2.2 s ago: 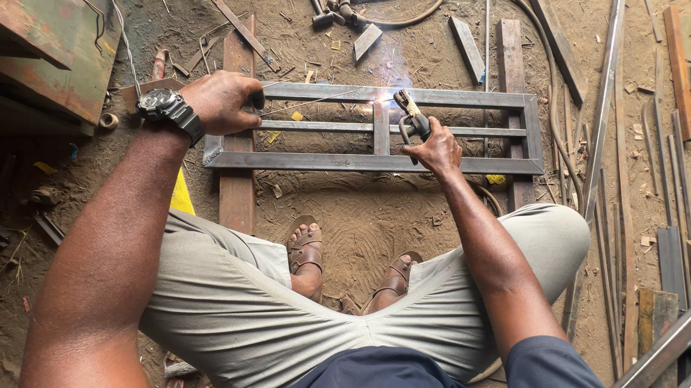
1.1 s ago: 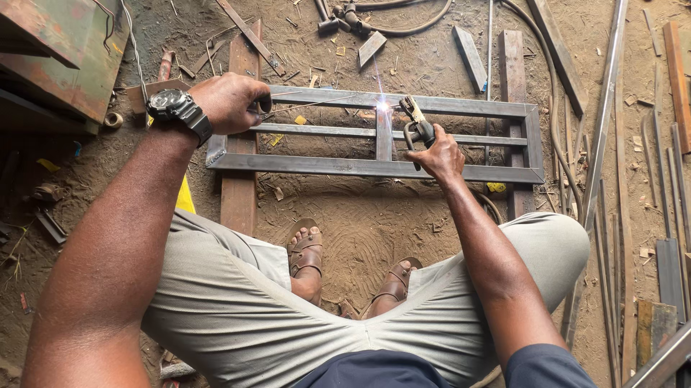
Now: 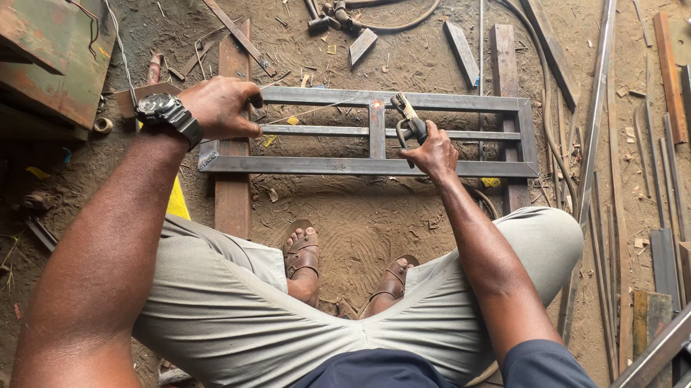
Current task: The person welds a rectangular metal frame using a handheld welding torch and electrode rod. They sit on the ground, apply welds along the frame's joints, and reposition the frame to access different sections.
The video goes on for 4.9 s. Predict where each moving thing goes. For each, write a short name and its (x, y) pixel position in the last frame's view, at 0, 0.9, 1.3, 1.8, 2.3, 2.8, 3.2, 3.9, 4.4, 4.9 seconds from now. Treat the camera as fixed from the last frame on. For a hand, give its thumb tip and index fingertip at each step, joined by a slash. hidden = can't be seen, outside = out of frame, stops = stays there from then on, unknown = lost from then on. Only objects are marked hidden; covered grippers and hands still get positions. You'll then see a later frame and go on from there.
welding electrode holder: (410, 120) (410, 116) (409, 119) (409, 120) (409, 120) (416, 119) (429, 144) (416, 142) stops
thin welding rods: (281, 120) (279, 120) (266, 97) (277, 114) (272, 115) (271, 83) (275, 81) (263, 102) (266, 107) (265, 109)
left hand: (259, 132)/(253, 103) (257, 133)/(249, 102) (250, 113)/(257, 71) (255, 127)/(254, 77) (255, 128)/(254, 73) (248, 105)/(259, 86) (260, 116)/(260, 80) (250, 115)/(255, 86) (247, 119)/(255, 90) (248, 124)/(255, 92)
right hand: (396, 152)/(428, 117) (396, 149)/(426, 112) (397, 152)/(428, 115) (396, 153)/(426, 117) (395, 153)/(421, 121) (404, 152)/(437, 116) (421, 178)/(449, 145) (406, 177)/(435, 139) stops

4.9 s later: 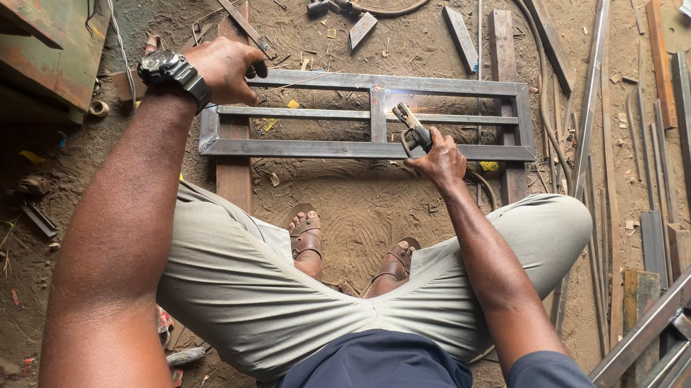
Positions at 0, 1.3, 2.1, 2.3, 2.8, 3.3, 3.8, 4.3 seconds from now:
welding electrode holder: (413, 128) (414, 130) (415, 130) (415, 130) (418, 121) (401, 125) stops
thin welding rods: (268, 89) (269, 88) (270, 88) (270, 89) (268, 74) (258, 99) stops
left hand: (251, 104)/(258, 72) (254, 104)/(258, 71) (254, 104)/(258, 69) (256, 104)/(258, 69) (245, 100)/(247, 69) (244, 103)/(247, 85) (239, 111)/(241, 88) (246, 109)/(244, 88)
right hand: (405, 162)/(431, 124) (404, 164)/(432, 126) (404, 165)/(431, 128) (405, 166)/(432, 128) (403, 156)/(438, 121) (393, 159)/(419, 121) stops

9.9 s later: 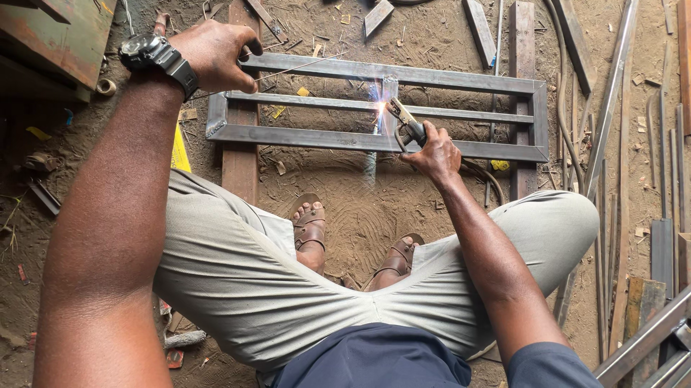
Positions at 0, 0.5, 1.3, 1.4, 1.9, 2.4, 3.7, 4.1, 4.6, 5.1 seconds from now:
welding electrode holder: (407, 123) (412, 121) (408, 125) (408, 124) (407, 125) (421, 120) (415, 150) stops
thin welding rods: (266, 77) (267, 76) (268, 75) (268, 73) (269, 75) (282, 56) hidden hidden hidden hidden
left hand: (245, 89)/(242, 50) (250, 89)/(248, 48) (252, 89)/(250, 52) (255, 88)/(251, 49) (254, 90)/(249, 49) (263, 86)/(272, 60) (281, 91)/(295, 64) (286, 93)/(296, 61) stops
right hand: (399, 158)/(425, 118) (401, 154)/(430, 116) (398, 157)/(426, 118) (397, 158)/(426, 118) (398, 157)/(424, 120) (410, 155)/(440, 115) (407, 181)/(433, 147) stops

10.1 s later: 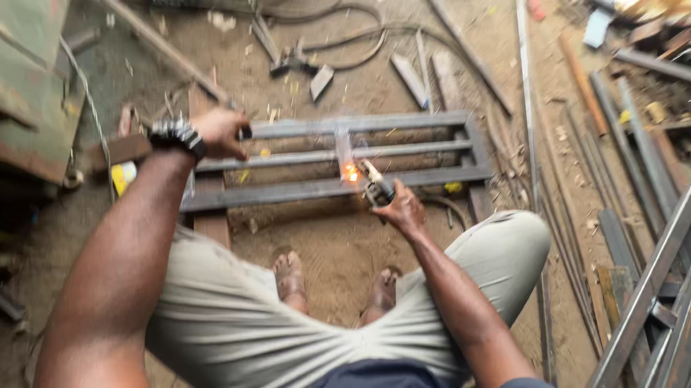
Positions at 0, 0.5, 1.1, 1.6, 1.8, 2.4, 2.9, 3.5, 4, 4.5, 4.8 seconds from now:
welding electrode holder: (377, 185) (378, 172) (451, 154) (602, 184) (546, 204) (508, 149) (486, 173) stops
thin welding rods: hidden (254, 116) (310, 58) (387, 64) (384, 82) (341, 105) (343, 126) (346, 136) (353, 138) hidden hidden
left hand: (249, 160)/(250, 132) (233, 135)/(246, 112) (296, 75)/(304, 43) (382, 78)/(401, 67) (359, 86)/(380, 82) (351, 112)/(342, 113) (367, 132)/(360, 134) (360, 147)/(356, 149) (360, 146)/(350, 148) (352, 111)/(341, 117) (342, 105)/(335, 107)
right hand: (367, 206)/(389, 182) (367, 199)/(400, 160) (440, 166)/(470, 163) (590, 222)/(635, 195) (532, 230)/(570, 182) (494, 167)/(522, 151) (470, 184)/(501, 169) (462, 186)/(498, 166) stops

